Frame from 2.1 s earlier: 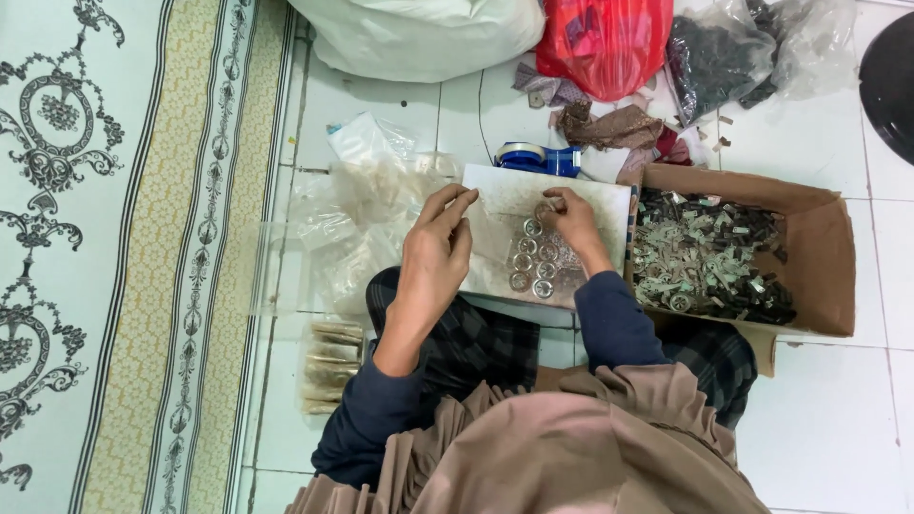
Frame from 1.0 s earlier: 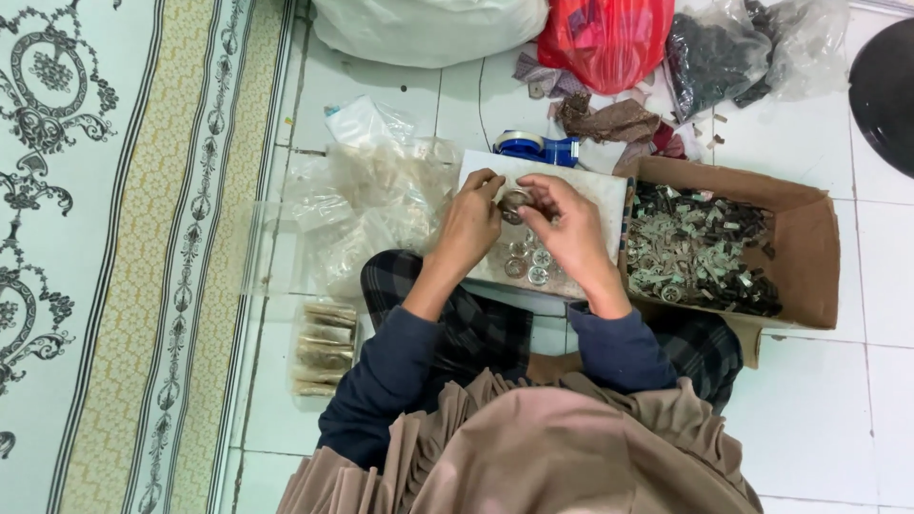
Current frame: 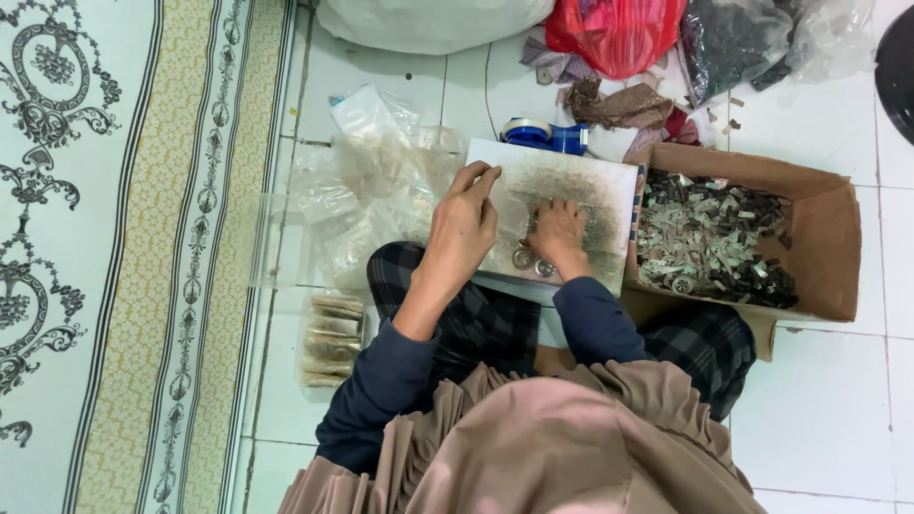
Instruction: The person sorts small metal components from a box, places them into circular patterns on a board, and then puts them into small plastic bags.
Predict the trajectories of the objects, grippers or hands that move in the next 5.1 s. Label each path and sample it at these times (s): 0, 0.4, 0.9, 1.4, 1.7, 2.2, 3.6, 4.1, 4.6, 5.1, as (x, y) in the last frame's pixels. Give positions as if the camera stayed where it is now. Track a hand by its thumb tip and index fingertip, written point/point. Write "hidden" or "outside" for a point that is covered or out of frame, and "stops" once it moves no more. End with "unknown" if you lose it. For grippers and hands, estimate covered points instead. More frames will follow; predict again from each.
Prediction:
small clear plastic bag: (504, 216) (506, 217) (515, 205) (507, 196) (508, 205) (522, 203) (503, 189) (531, 191) (530, 197) (484, 189)
pair of metal rings: (530, 231) (529, 226) (557, 180) hidden hidden hidden hidden hidden hidden hidden
pair of metal rings: (550, 240) (550, 240) (550, 240) (550, 240) (551, 231) (564, 211) hidden hidden hidden hidden
shiny metal ring: (544, 267) (544, 267) (544, 267) (544, 267) (544, 267) (544, 267) (537, 260) (536, 255) (537, 172) hidden
dull metal ring: (523, 257) (523, 257) (523, 257) (523, 257) (523, 257) (523, 257) (523, 257) (529, 255) (520, 174) hidden
left hand: (484, 203)/(497, 168) (489, 205)/(500, 170) (495, 192)/(504, 164) (481, 181)/(496, 144) (487, 192)/(498, 164) (500, 191)/(509, 161) (482, 176)/(490, 147) (511, 184)/(522, 145) (515, 178)/(519, 148) (447, 168)/(449, 140)
right hand: (530, 236)/(542, 215) (532, 230)/(543, 216) (558, 180)/(583, 156) (549, 223)/(558, 201) (543, 251)/(556, 220) (555, 215)/(569, 194) (536, 269)/(542, 249) (533, 262)/(538, 243) (544, 180)/(546, 147) (484, 205)/(499, 170)

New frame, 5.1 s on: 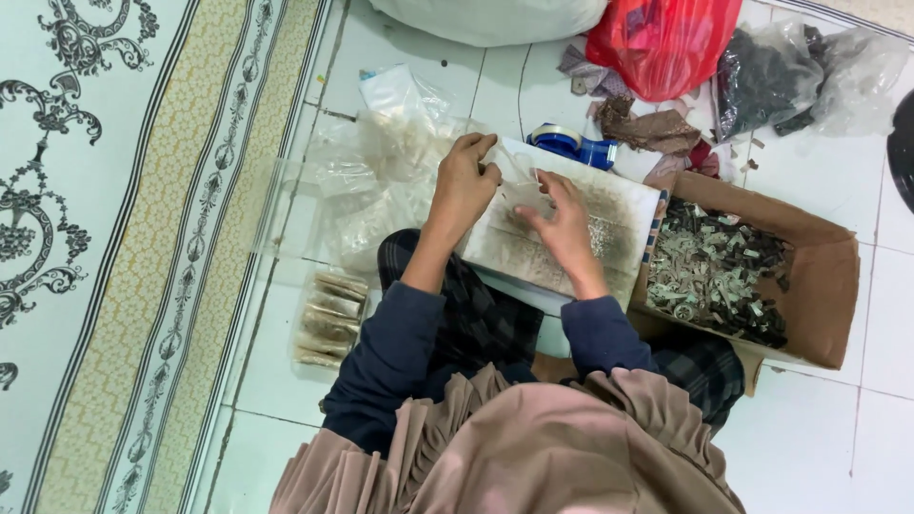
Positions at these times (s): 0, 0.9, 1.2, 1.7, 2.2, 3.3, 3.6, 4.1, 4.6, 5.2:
small clear plastic bag: (520, 190) (547, 202) (529, 198) (535, 190) (531, 231) (570, 198) (575, 197) (562, 214) (558, 218) (568, 208)
left hand: (490, 164)/(494, 135) (461, 184)/(459, 162) (466, 191)/(465, 170) (463, 202)/(462, 183) (469, 210)/(467, 194) (521, 214)/(524, 209) (531, 236)/(527, 231) (539, 229)/(534, 242) (536, 239)/(532, 242) (536, 226)/(530, 234)
right hand: (516, 207)/(536, 173) (575, 203)/(579, 206) (553, 209)/(558, 206) (562, 183)/(565, 180) (548, 253)/(546, 246) (602, 171)/(608, 174) (572, 192)/(580, 187) (559, 202)/(558, 199) (554, 201)/(549, 198) (569, 193)/(570, 188)

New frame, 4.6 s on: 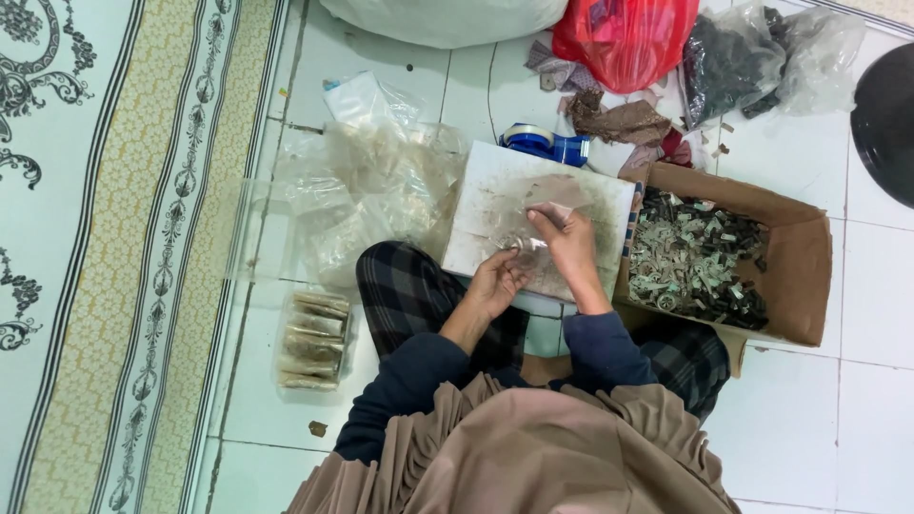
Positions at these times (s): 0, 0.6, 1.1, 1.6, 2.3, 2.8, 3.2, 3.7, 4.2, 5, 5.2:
small clear plastic bag: (537, 228) (546, 220) (551, 171) (556, 153) (520, 246) (517, 245) (513, 240) (517, 243) (517, 247) (518, 236) (518, 237)
left hand: (517, 249)/(513, 252) (516, 238)/(510, 246) (512, 206)/(496, 190) (505, 189)/(508, 180) (514, 235)/(529, 219) (482, 267)/(511, 252) (491, 261)/(493, 231) (487, 258)/(505, 251) (486, 257)/(495, 234) (497, 288)/(511, 258) (494, 282)/(508, 263)
right hand: (531, 213)/(526, 210) (546, 206)/(546, 201) (549, 175)/(553, 164) (579, 156)/(581, 145) (525, 300)/(520, 293) (535, 284)/(527, 278) (521, 240)/(525, 237) (523, 233)/(538, 231) (527, 236)/(540, 240) (511, 288)/(514, 258) (512, 288)/(513, 259)

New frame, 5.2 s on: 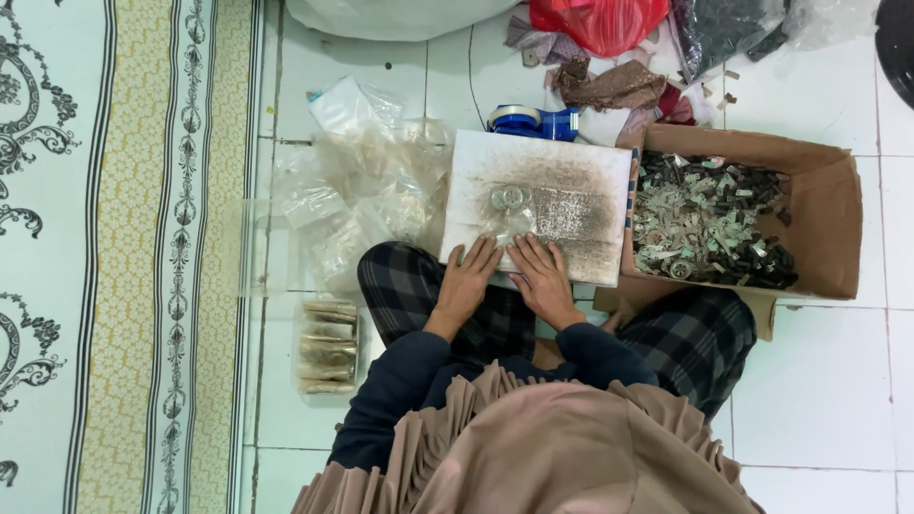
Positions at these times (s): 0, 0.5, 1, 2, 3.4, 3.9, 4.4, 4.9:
left hand: (491, 269)/(502, 249) (501, 262)/(505, 255) (493, 228)/(487, 230) (502, 255)/(500, 242) (492, 251)/(496, 240) (484, 234)/(488, 226) (482, 239)/(492, 234) (490, 233)/(489, 231)
right hand: (508, 273)/(505, 244) (520, 256)/(516, 250) (523, 228)/(531, 227) (518, 249)/(521, 237) (523, 241)/(525, 230) (524, 228)/(533, 224) stops

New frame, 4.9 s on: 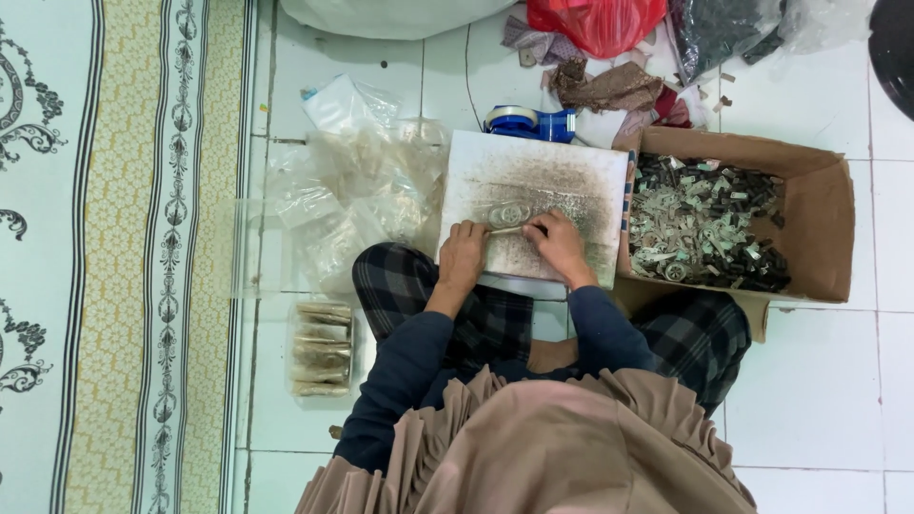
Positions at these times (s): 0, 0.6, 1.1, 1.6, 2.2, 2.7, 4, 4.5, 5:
left hand: (487, 234)/(486, 232) (500, 228)/(504, 224) (501, 230)/(509, 223) (502, 226)/(507, 222) (504, 224)/(507, 220) (503, 224)/(506, 220) (502, 225)/(507, 221) (503, 223)/(510, 217) (501, 227)/(505, 224)
right hand: (522, 227)/(528, 226) (527, 220)/(535, 218) (583, 132)/(585, 126) (563, 114)/(558, 114) (559, 113)/(559, 115) (562, 118)/(561, 106) (601, 111)/(612, 93) (531, 219)/(549, 194) (518, 220)/(538, 191)

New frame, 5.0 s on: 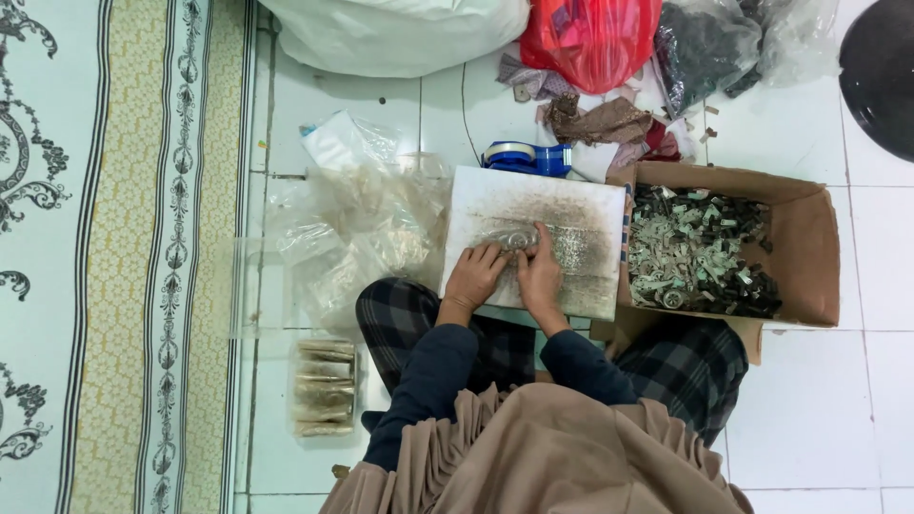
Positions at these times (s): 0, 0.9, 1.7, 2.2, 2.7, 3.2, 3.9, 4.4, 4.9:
small clear plastic bag: (511, 243) (491, 256) (387, 351) (330, 400) (323, 403) stops
brown patterned rag: (597, 121) (597, 121) (597, 121) (597, 121) (597, 121) (597, 121) (597, 101) (590, 281) (588, 291)
left hand: (502, 261)/(507, 258) (474, 276)/(476, 277) (361, 378)/(355, 372) (294, 470)/(268, 474) (410, 309)/(416, 294) (527, 231)/(537, 224) (519, 232)/(532, 226) (546, 236)/(553, 243) (597, 265)/(584, 239)
right hand: (519, 253)/(538, 224) (497, 260)/(502, 239) (359, 366)/(349, 354) (303, 410)/(272, 403) (454, 233)/(448, 222) (584, 162)/(576, 150) (616, 105)/(625, 86) (660, 274)/(649, 244) (614, 281)/(579, 294)

